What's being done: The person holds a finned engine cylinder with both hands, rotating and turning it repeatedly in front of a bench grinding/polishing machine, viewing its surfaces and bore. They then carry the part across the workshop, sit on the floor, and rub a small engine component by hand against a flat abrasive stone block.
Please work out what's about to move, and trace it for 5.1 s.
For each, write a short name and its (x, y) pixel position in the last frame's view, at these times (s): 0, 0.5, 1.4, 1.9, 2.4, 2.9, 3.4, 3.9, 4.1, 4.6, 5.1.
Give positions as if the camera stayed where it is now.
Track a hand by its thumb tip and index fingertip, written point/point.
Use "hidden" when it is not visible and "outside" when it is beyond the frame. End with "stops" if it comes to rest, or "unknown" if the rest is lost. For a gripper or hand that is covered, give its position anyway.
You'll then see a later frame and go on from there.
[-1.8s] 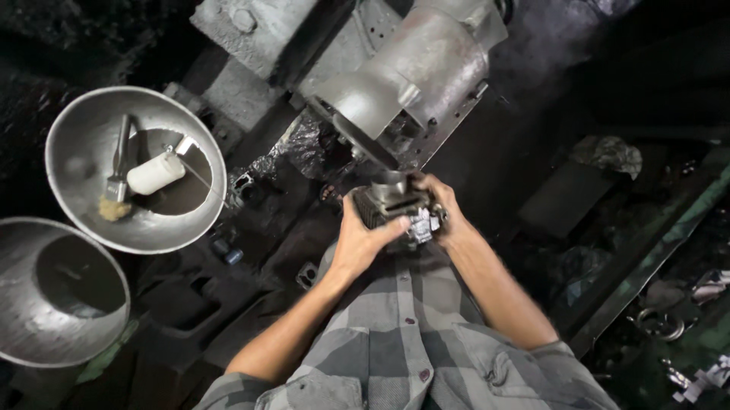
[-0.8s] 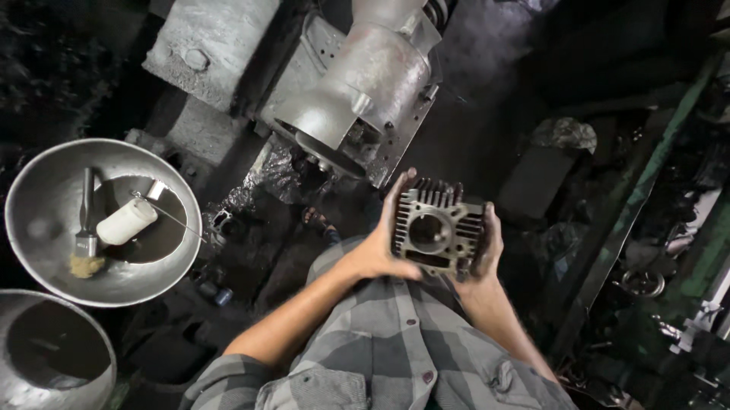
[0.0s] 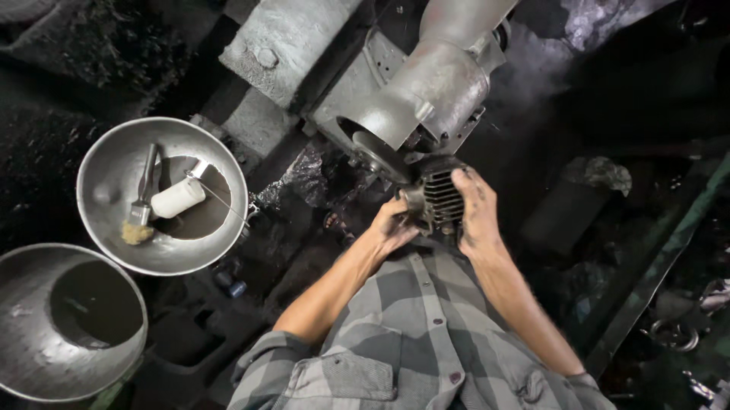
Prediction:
finned engine cylinder: (438, 196) (436, 195) (435, 227) (418, 197) (413, 199) (411, 208) (436, 211) (411, 208) (411, 218) (459, 211) (440, 198)
left hand: (406, 201)/(428, 185) (403, 195)/(427, 187) (408, 243)/(424, 198) (395, 202)/(419, 192) (394, 203)/(413, 196) (396, 217)/(410, 206) (411, 218)/(419, 195) (392, 214)/(395, 197) (395, 228)/(385, 207) (435, 227)/(441, 198) (424, 210)/(427, 194)
right hand: (455, 174)/(442, 168) (454, 171)/(439, 168) (463, 189)/(439, 200) (455, 160)/(429, 165) (450, 160)/(421, 164) (448, 168)/(421, 174) (478, 180)/(443, 183) (436, 180)/(418, 179) (436, 188)/(420, 188) (496, 187)/(469, 178) (477, 171)/(450, 173)

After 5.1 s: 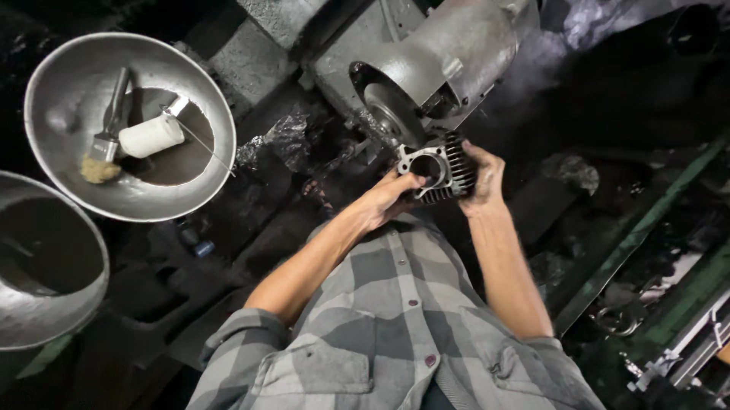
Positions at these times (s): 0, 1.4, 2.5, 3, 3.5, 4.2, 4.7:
finned engine cylinder: (437, 170) (406, 165) (433, 180) (424, 173) (401, 195) (451, 171) (419, 179)
left hand: (419, 181)/(422, 165) (394, 177)/(401, 164) (403, 175)/(429, 178) (396, 166)/(420, 167) (390, 213)/(369, 158) (430, 181)/(431, 164) (404, 181)/(415, 171)
right hand: (480, 146)/(452, 145) (439, 143)/(425, 145) (461, 158)/(455, 146) (455, 151)/(447, 142) (431, 171)/(411, 166) (491, 153)/(476, 148) (453, 154)/(441, 152)

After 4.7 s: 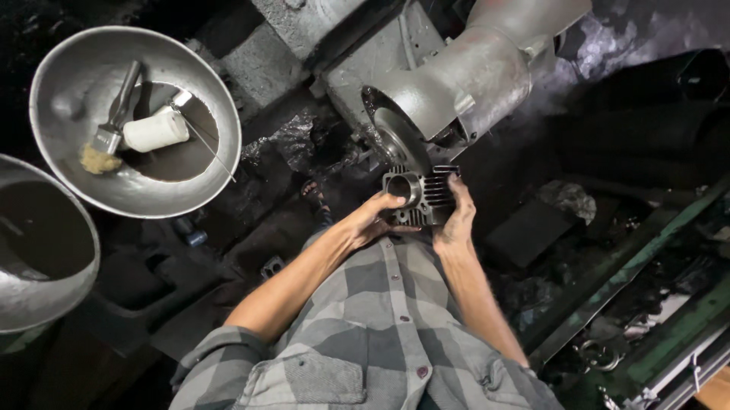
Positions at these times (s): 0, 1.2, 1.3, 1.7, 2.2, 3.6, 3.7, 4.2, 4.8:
finned engine cylinder: (421, 198) (449, 220) (451, 208) (430, 190) (448, 192) (383, 207) (379, 201) (381, 197) (394, 199)
left hand: (405, 200)/(417, 188) (418, 217)/(437, 210) (415, 209)/(437, 206) (404, 192)/(429, 189) (416, 193)/(425, 194) (355, 223)/(365, 184) (358, 215)/(358, 178) (363, 212)/(351, 179) (380, 195)/(369, 178)
right hand: (458, 177)/(445, 174) (501, 189)/(460, 184) (494, 192)/(469, 171) (461, 174)/(447, 168) (476, 185)/(468, 164) (398, 243)/(397, 193) (403, 231)/(396, 187) (412, 219)/(394, 183) (426, 211)/(410, 187)

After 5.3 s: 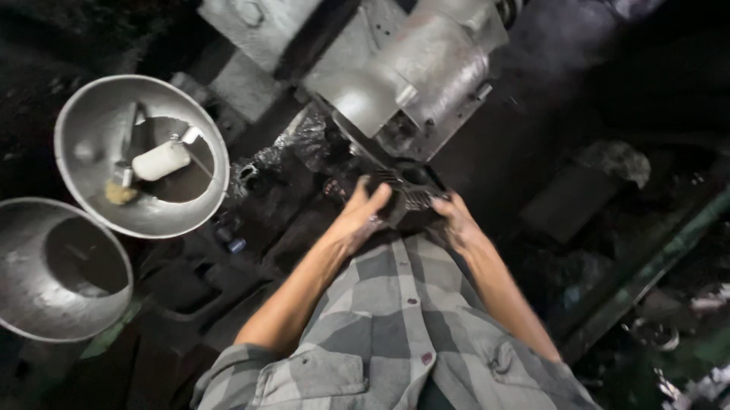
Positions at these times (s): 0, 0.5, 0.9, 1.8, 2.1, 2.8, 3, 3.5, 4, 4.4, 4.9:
finned engine cylinder: (407, 198) (463, 220) (410, 221) (397, 192) (382, 196) (442, 200) (490, 221) (405, 227) (384, 189) (396, 189) (402, 193)
left hand: (388, 187)/(387, 173) (427, 260)/(439, 179) (371, 239)/(387, 194) (368, 181)/(376, 168) (353, 189)/(360, 171) (411, 191)/(415, 171) (438, 252)/(441, 188) (381, 245)/(387, 208) (359, 191)/(362, 174) (372, 187)/(371, 171) (376, 191)/(374, 174)
right hand: (434, 204)/(428, 186) (454, 268)/(515, 214) (447, 243)/(416, 201) (435, 192)/(401, 179) (419, 192)/(385, 182) (474, 220)/(446, 188) (493, 260)/(512, 204) (442, 255)/(430, 197) (422, 185)/(390, 181) (431, 182)/(404, 180) (437, 189)/(408, 186)

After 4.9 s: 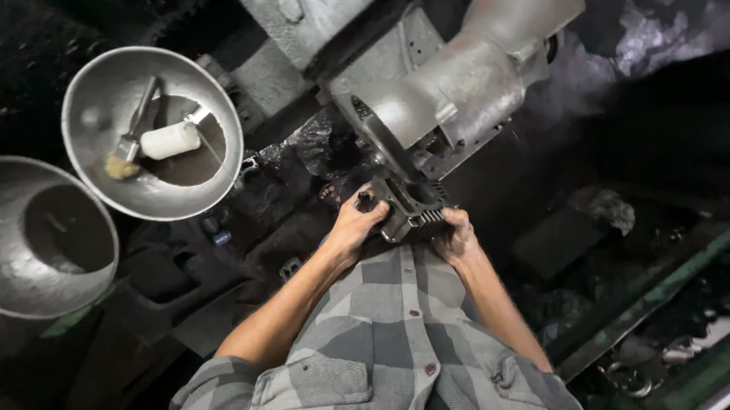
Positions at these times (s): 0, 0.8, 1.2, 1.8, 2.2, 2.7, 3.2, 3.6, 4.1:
finned engine cylinder: (411, 208) (430, 250) (396, 220) (408, 215) (405, 216) (393, 207) (393, 205) (407, 201) (492, 241)
left hand: (386, 203)/(385, 186) (393, 281)/(425, 220) (369, 230)/(374, 198) (381, 206)/(383, 188) (376, 209)/(378, 188) (363, 195)/(362, 181) (363, 193)/(369, 179) (377, 186)/(380, 173) (447, 287)/(462, 198)
right hand: (446, 209)/(416, 203) (469, 263)/(496, 221) (439, 227)/(408, 194) (447, 221)/(416, 195) (439, 219)/(411, 194) (428, 204)/(402, 189) (426, 202)/(400, 188) (438, 199)/(413, 189) (477, 279)/(555, 234)

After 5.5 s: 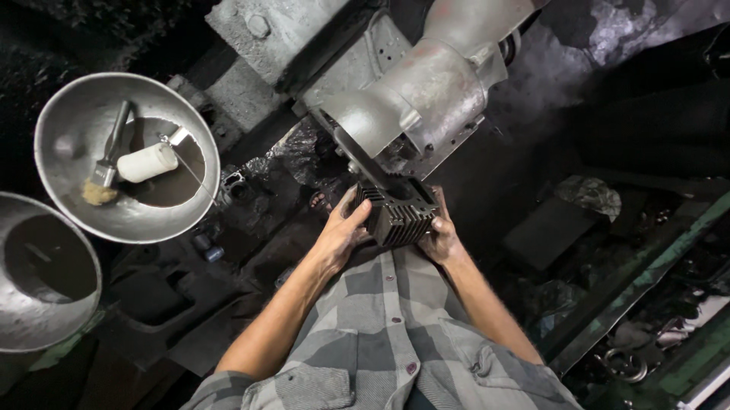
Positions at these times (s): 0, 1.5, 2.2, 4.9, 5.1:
finned engine cylinder: (398, 212) (440, 265) outside hidden hidden
left hand: (369, 201)/(371, 184) (413, 269)/(440, 225) (503, 298)/(505, 287) unknown
right hand: (433, 221)/(421, 188) (434, 307)/(480, 256) (520, 404)/outside unknown

